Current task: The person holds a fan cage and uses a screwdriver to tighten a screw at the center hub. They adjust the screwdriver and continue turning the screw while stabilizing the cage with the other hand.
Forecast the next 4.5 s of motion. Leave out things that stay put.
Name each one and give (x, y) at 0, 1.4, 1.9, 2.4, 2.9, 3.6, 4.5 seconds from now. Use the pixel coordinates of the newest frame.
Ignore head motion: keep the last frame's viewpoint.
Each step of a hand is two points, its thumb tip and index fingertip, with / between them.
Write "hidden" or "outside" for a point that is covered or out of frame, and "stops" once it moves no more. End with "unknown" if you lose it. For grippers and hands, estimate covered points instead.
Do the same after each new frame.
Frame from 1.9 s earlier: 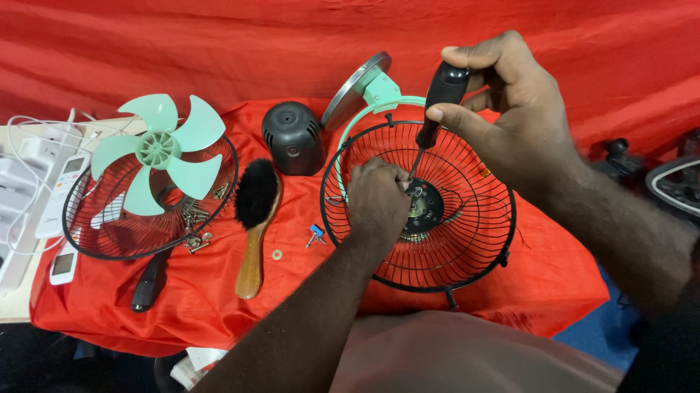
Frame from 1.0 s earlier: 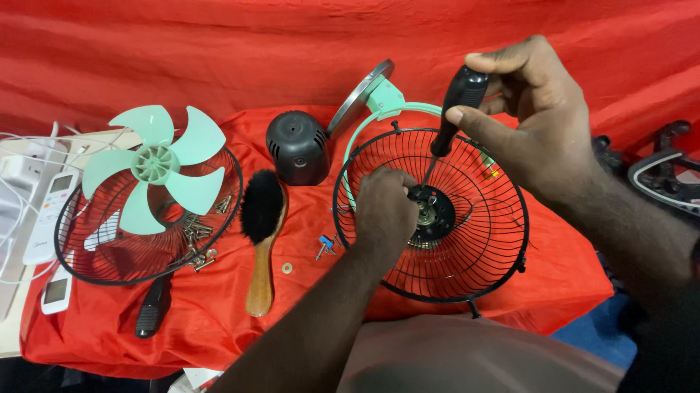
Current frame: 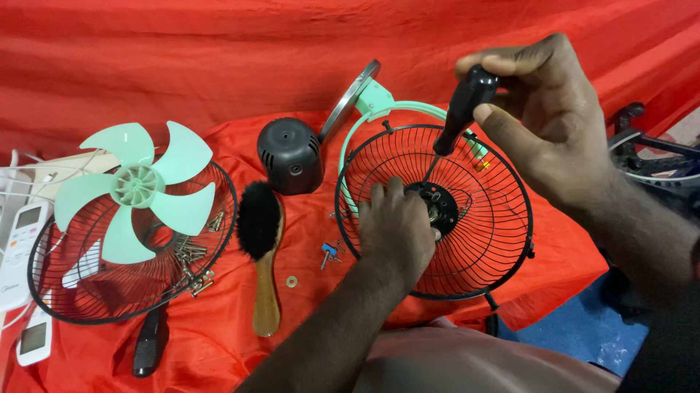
black-handled screwdriver: (458, 119) (465, 120) (458, 120) (463, 125) (464, 120) (467, 134) (478, 134)
right hand: (485, 117)/(502, 77) (488, 109)/(507, 70) (486, 119)/(495, 83) (465, 109)/(492, 76) (473, 109)/(495, 71) (466, 124)/(503, 88) (510, 132)/(524, 107)

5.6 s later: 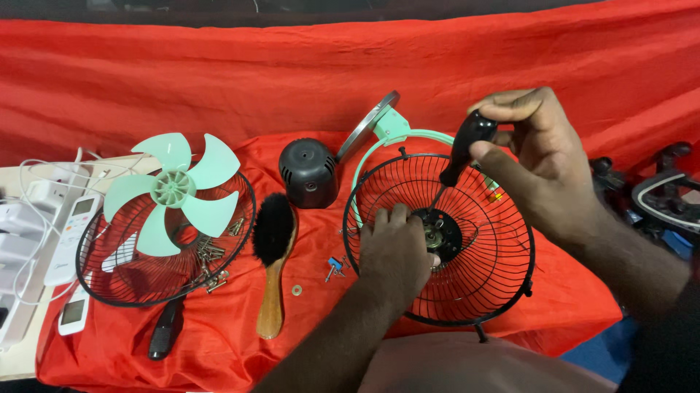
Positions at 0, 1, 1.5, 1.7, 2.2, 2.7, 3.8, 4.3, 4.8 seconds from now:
black-handled screwdriver: (462, 156) (453, 159) (458, 160) (453, 159) (452, 159) (436, 152) (457, 151) (455, 151) (451, 149)
left hand: (437, 260)/(411, 227) (434, 262)/(408, 228) (433, 264)/(408, 226) (428, 266)/(410, 234) (433, 194)/(411, 162) (452, 180)/(449, 172) (464, 175)/(448, 122) (470, 177)/(447, 122) (457, 172)/(459, 154)
right hand: (481, 156)/(494, 120) (467, 154)/(482, 125) (470, 148)/(496, 115) (481, 158)/(489, 130) (463, 150)/(485, 123) (457, 155)/(451, 125) (471, 151)/(482, 120) (465, 153)/(479, 123) (477, 152)/(474, 125)

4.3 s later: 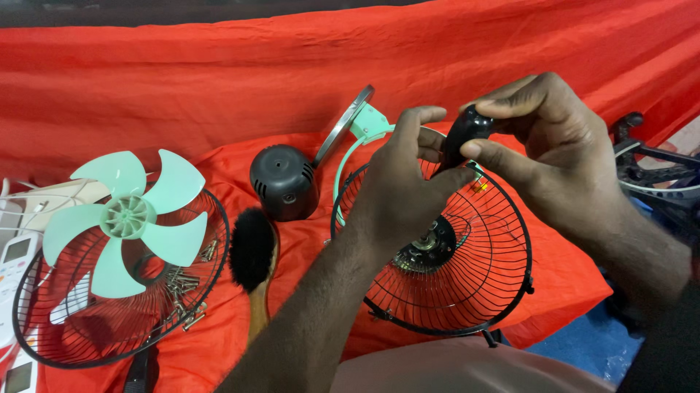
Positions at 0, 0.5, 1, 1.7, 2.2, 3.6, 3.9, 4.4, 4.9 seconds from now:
black-handled screwdriver: (457, 147) (452, 144) (462, 151) (457, 149) (467, 154) (462, 170) (457, 166) (447, 156) (439, 163)
left hand: (474, 173)/(442, 115) (460, 169)/(456, 148) (466, 169)/(463, 151) (443, 172)/(452, 159) (450, 180)/(454, 170) (415, 221)/(408, 209) (416, 220)/(403, 219) stops
right hand: (470, 149)/(485, 116) (482, 146)/(476, 117) (488, 158)/(497, 127) (486, 157)/(487, 125) (479, 168)/(509, 125) (483, 179)/(509, 140) (471, 176)/(499, 136) (472, 160)/(480, 127) (464, 167)/(470, 141)

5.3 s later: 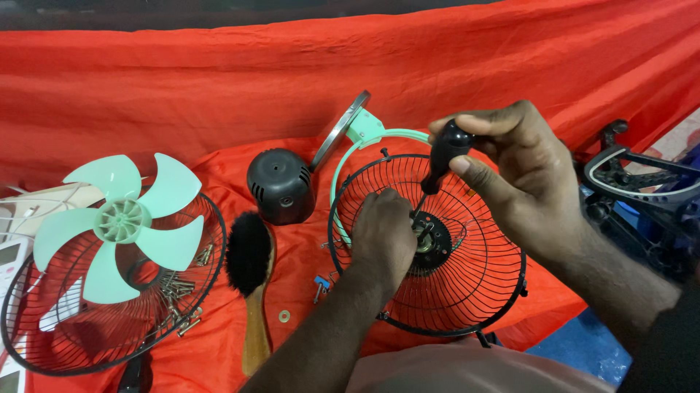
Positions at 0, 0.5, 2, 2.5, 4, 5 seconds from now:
black-handled screwdriver: (441, 164) (454, 162) (448, 166) (444, 172) (457, 171) (458, 166)
left hand: (406, 225)/(403, 219) (418, 221)/(404, 225) (403, 224)/(400, 223) (402, 227)/(402, 222) (412, 225)/(407, 217) (473, 188)/(446, 167)
right hand: (462, 172)/(472, 138) (463, 162)/(483, 125) (483, 177)/(485, 145) (466, 178)/(469, 148) (478, 179)/(478, 150) (486, 170)/(488, 136)

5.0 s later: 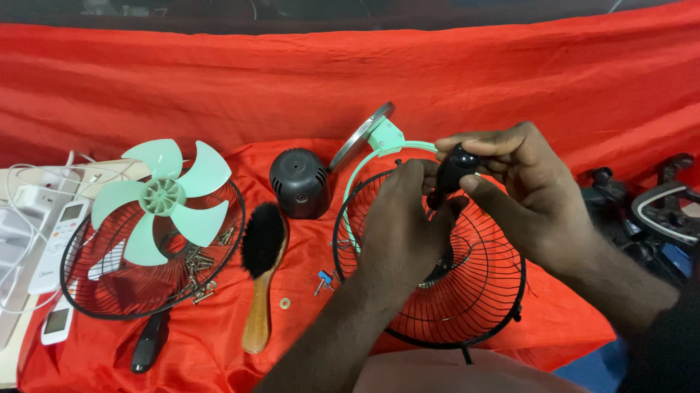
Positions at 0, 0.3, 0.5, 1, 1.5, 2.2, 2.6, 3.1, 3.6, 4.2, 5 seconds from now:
black-handled screwdriver: (447, 181) (451, 171) (451, 182) (450, 179) (455, 183) (456, 183) (456, 188) (450, 185) (452, 192) (459, 185) (451, 196)
left hand: (463, 205)/(440, 181) (451, 200)/(439, 182) (392, 181)/(378, 163) (369, 215)/(339, 194) (352, 227)/(344, 212) (352, 233)/(353, 221) (352, 230)/(352, 223) (351, 234)/(352, 224) (353, 230)/(353, 226) (351, 233)/(357, 220) (352, 231)/(358, 217)
right hand: (471, 188)/(473, 155) (452, 180)/(472, 146) (461, 188)/(485, 145) (472, 172)/(494, 140) (490, 179)/(494, 152) (485, 176)/(502, 152) (479, 183)/(499, 162) (490, 188)/(498, 168) (479, 189)/(506, 171) (473, 175)/(505, 148) (461, 189)/(490, 166)

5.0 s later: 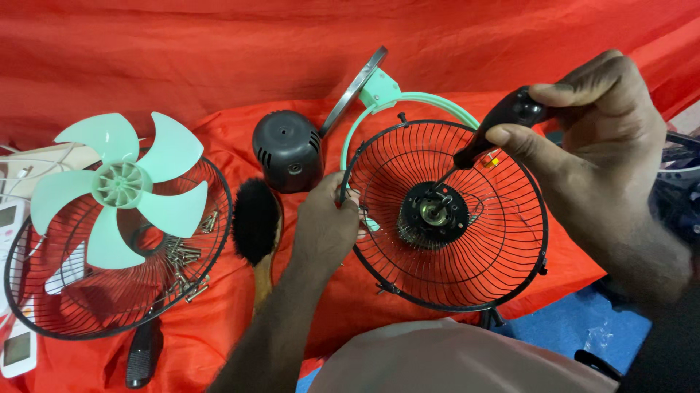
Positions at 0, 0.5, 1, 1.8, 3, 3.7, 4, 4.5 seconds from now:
black-handled screwdriver: (489, 136) (493, 131) (499, 133) (499, 137) (499, 137) (495, 137) (499, 129) (505, 129)
right hand: (499, 128)/(539, 96) (510, 114)/(551, 94) (544, 123)/(571, 100) (545, 138)/(578, 111) (539, 142)/(575, 112) (542, 149)/(569, 116) (535, 124)/(576, 91) (549, 120)/(575, 102)

